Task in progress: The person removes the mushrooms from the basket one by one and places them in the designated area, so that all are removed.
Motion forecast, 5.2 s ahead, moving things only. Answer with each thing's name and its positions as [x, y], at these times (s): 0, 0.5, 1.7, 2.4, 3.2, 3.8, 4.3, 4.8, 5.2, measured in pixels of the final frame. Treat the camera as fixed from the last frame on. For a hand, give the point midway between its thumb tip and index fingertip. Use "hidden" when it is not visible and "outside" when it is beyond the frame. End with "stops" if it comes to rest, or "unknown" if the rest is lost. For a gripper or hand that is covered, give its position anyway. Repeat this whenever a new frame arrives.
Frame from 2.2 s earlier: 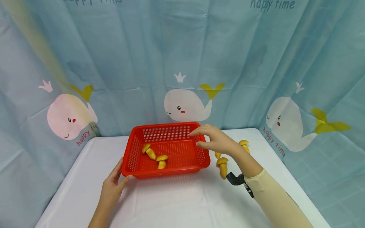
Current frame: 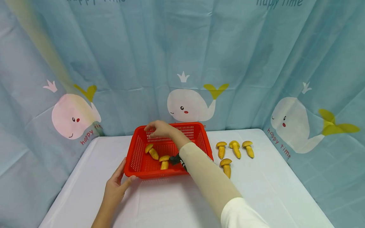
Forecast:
yellow mushroom: [152, 151] [152, 151] [152, 151] [152, 151] [148, 138] [150, 136] [159, 138] [173, 144] [184, 149]
right hand: [142, 134] [142, 141] [145, 148] [145, 147] [141, 133] [143, 130] [153, 132] [168, 138] [180, 142]

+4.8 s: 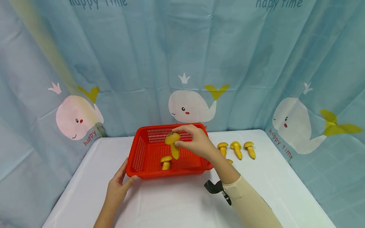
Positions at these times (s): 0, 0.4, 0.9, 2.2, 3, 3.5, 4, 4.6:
yellow mushroom: [173, 144] [185, 148] [197, 152] [226, 165] [238, 160] [242, 160] stops
right hand: [169, 138] [181, 142] [195, 146] [226, 160] [238, 156] [241, 155] stops

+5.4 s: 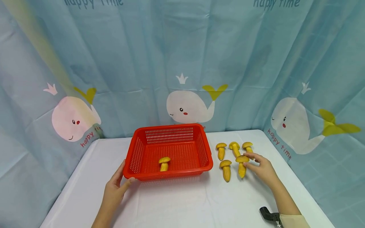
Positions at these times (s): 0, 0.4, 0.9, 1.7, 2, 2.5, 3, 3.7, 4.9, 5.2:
right hand: [241, 160] [241, 160] [241, 162] [241, 162] [241, 162] [241, 162] [241, 161] [241, 154] [201, 136] [191, 137]

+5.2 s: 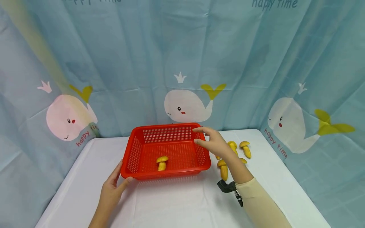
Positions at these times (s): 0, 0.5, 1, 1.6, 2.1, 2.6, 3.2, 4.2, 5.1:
right hand: [190, 136] [178, 138] [166, 142] [158, 145] [155, 149] [155, 155] [157, 159] [158, 161] [155, 156]

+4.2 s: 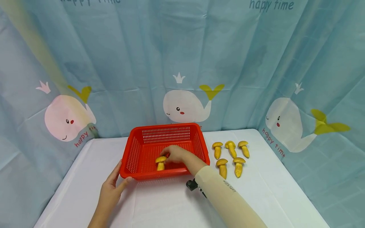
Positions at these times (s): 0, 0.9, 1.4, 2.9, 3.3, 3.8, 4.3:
yellow mushroom: [161, 164] [158, 160] [159, 158] [183, 157] [192, 162] [202, 167] [211, 169]
right hand: [157, 161] [154, 156] [156, 153] [182, 151] [191, 155] [202, 161] [211, 163]

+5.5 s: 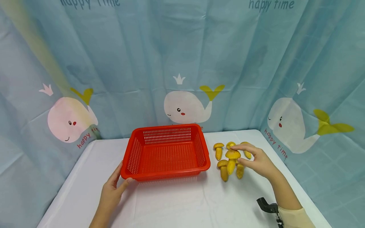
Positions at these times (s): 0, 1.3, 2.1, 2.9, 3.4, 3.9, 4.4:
yellow mushroom: [232, 161] [251, 159] [255, 164] stops
right hand: [232, 155] [250, 154] [253, 158] stops

